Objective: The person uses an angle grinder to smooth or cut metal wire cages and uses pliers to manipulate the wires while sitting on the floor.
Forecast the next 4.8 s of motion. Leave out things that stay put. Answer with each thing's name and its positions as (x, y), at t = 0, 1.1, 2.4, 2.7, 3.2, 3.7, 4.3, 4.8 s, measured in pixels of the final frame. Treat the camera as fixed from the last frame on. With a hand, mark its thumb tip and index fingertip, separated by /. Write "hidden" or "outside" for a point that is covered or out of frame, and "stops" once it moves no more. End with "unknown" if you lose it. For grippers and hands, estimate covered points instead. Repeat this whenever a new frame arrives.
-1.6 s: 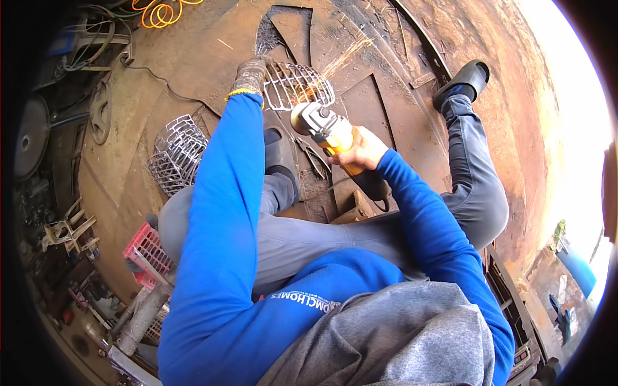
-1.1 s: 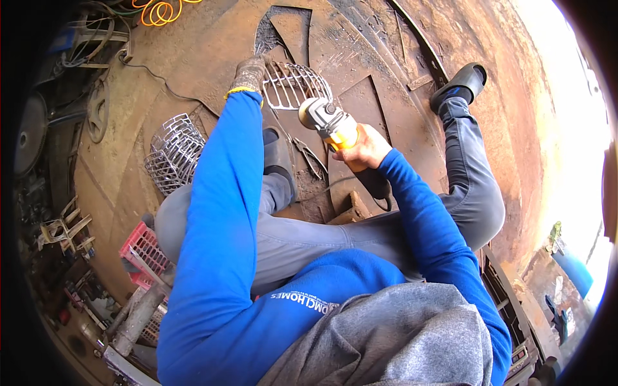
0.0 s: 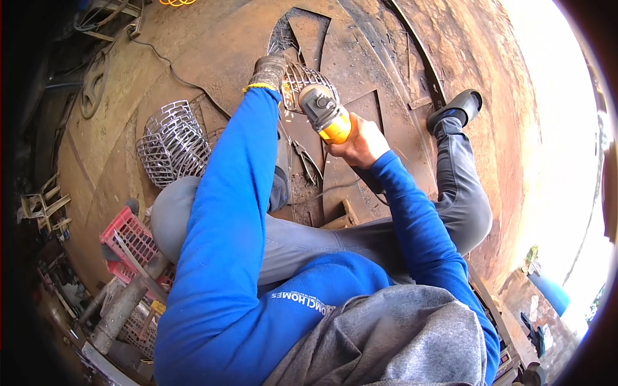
domed silver wire cage: (303, 85) (303, 86) (309, 86) (314, 89) (296, 98) (181, 61) hidden hidden
yellow corded angle grinder: (337, 130) (348, 137) (353, 137) (376, 140) (459, 127) (433, 110) (421, 109) (418, 114)
left hand: (289, 66)/(286, 69) (286, 62)/(283, 64) (291, 64)/(289, 65) (295, 66)/(293, 66) (288, 65)/(292, 68) (52, 212)/(51, 138) unknown
right hand: (331, 146)/(341, 125) (337, 152)/(342, 133) (341, 153)/(350, 138) (361, 150)/(378, 137) (460, 118)/(452, 111) (454, 104)/(432, 78) (452, 105)/(418, 77) (445, 107)/(412, 81)

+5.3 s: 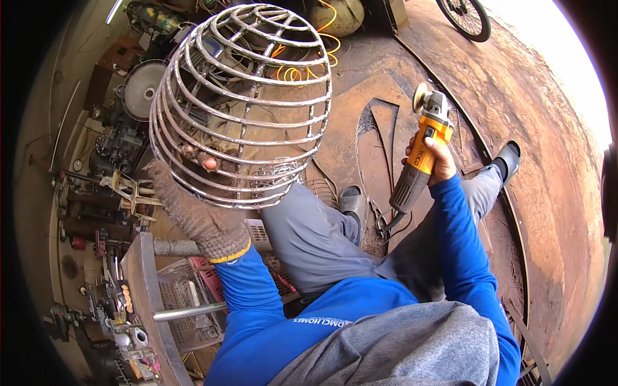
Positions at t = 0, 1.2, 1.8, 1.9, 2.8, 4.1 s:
domed silver wire cage: (242, 106) (247, 111) (248, 111) (247, 111) (241, 114) (336, 122)
yellow corded angle grinder: (424, 150) (422, 151) (423, 151) (423, 151) (423, 153) (403, 152)
left hand: (157, 170)/(178, 130) (174, 157)/(189, 129) (174, 153)/(192, 133) (175, 154)/(192, 127) (175, 169)/(186, 144) (338, 131)/(331, 118)
right hand: (427, 141)/(417, 132) (421, 144)/(414, 135) (423, 146)/(416, 134) (423, 145)/(416, 134) (421, 147)/(417, 137) (392, 161)/(401, 147)

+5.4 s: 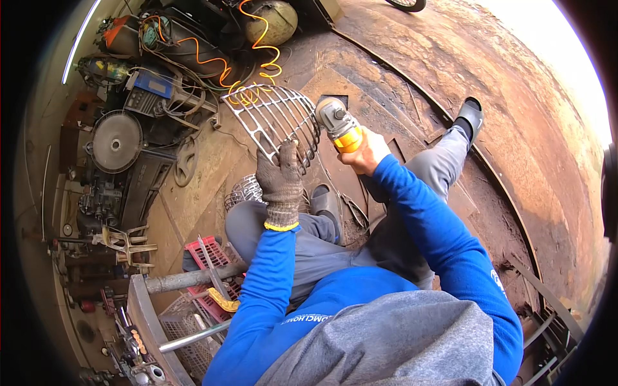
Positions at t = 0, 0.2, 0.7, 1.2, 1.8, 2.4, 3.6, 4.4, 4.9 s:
domed silver wire cage: (275, 123) (275, 123) (271, 125) (276, 120) (277, 122) (264, 119) (274, 149) (295, 167) (292, 167)
yellow corded angle grinder: (349, 141) (349, 142) (351, 140) (343, 153) (347, 151) (357, 143) (384, 142) (387, 145) (376, 137)
left hand: (293, 143)/(274, 127) (294, 146)/(273, 129) (288, 144)/(267, 129) (301, 136)/(283, 126) (297, 138)/(280, 130) (284, 148)/(258, 135) (249, 134)/(252, 136) (268, 175)/(276, 177) (343, 164)/(358, 163)
right hand: (342, 153)/(350, 136) (343, 154)/(350, 137) (342, 152)/(350, 135) (339, 167)/(349, 148) (340, 165)/(349, 144) (345, 156)/(346, 140) (394, 117)/(381, 124) (378, 124)/(375, 132) (364, 118)/(366, 126)

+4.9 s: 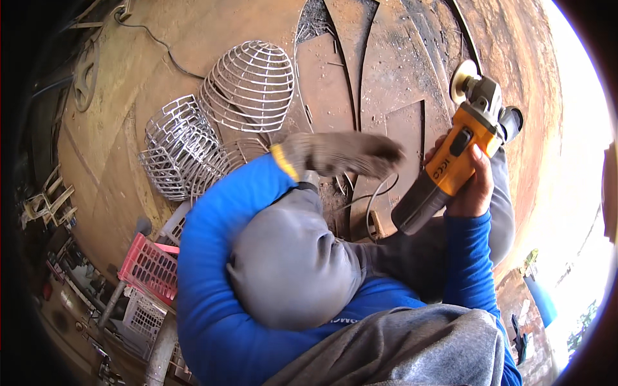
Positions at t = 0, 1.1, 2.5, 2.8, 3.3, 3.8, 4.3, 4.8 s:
domed silver wire cage: (248, 87) (248, 87) (248, 87) (249, 115) (238, 94) (164, 191) outside outside
yellow corded angle grinder: (453, 157) (388, 149) stops
dark metal pliers: (342, 182) hidden (337, 163) (336, 163) (350, 159) (370, 146) (401, 125) (499, 233)
left hand: (376, 159)/(392, 153) (363, 163)/(365, 148) (214, 120)/(221, 117) (230, 110)/(242, 105) (241, 90)/(249, 87) (129, 173)/(155, 153) unknown
right hand: (475, 148)/(450, 130) (348, 167)/(354, 168) (338, 181)/(348, 176) (344, 176)/(349, 176) (344, 180)/(350, 173) (354, 159)/(360, 160) (408, 129)/(389, 125) (515, 244)/(496, 238)

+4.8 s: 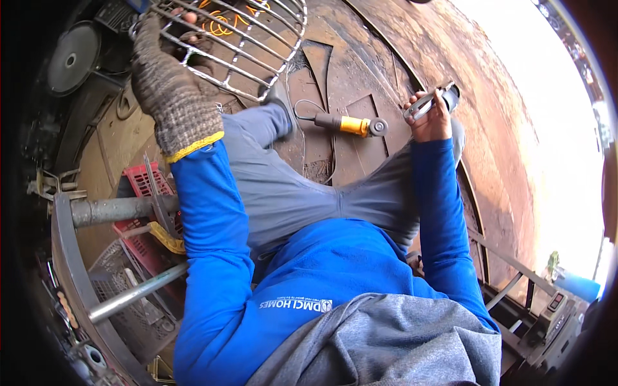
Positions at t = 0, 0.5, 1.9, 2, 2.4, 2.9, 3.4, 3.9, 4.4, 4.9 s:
domed silver wire cage: (237, 41) (282, 50) (331, 76) stops
yellow corded angle grinder: (351, 124) (351, 124) (349, 132) (346, 135) (366, 153) (373, 170) stops
dark metal pliers: (428, 101) (437, 100) (422, 97) (418, 95) (422, 94) (426, 90) (406, 85) (404, 93) (404, 85) (414, 92)
left hand: (167, 40)/(187, 35) (245, 39)/(252, 41) (330, 142)/(329, 126) (328, 146)/(325, 133) (348, 167)/(340, 152) (351, 175)/(351, 162) (350, 145)/(343, 139) (343, 144)/(337, 141) (334, 135)/(332, 137) (343, 131)/(340, 137)
right hand: (439, 92)/(419, 95) (450, 93)/(430, 93) (437, 70)/(422, 79) (431, 68)/(416, 78) (437, 73)/(419, 81) (432, 82)/(415, 87) (404, 76)/(398, 85) (402, 83)/(397, 95) (402, 77)/(395, 88) (413, 85)/(404, 95)

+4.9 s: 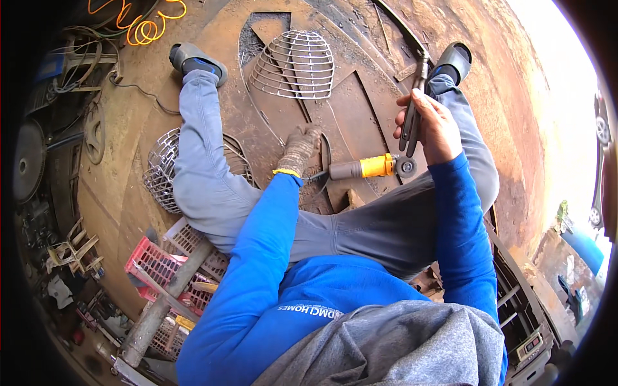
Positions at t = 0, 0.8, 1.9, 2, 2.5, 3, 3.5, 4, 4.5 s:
domed silver wire cage: (295, 66) (263, 63) (262, 68) stops
dark metal pliers: (415, 102) (326, 80) (328, 80) (325, 76) (320, 74) (329, 88) (327, 95) (327, 87) (323, 87)
left hand: (318, 125)/(316, 130) (246, 90)/(251, 94) (246, 93)/(251, 95) (247, 92)/(251, 95) (243, 94)/(249, 96) stops
right hand: (413, 92)/(399, 104) (330, 86)/(337, 83) (333, 87)/(340, 83) (330, 82)/(337, 77) (328, 76)/(340, 72) (332, 95)/(339, 94) (330, 96)/(335, 97) (333, 95)/(339, 86) (330, 94)/(335, 83)

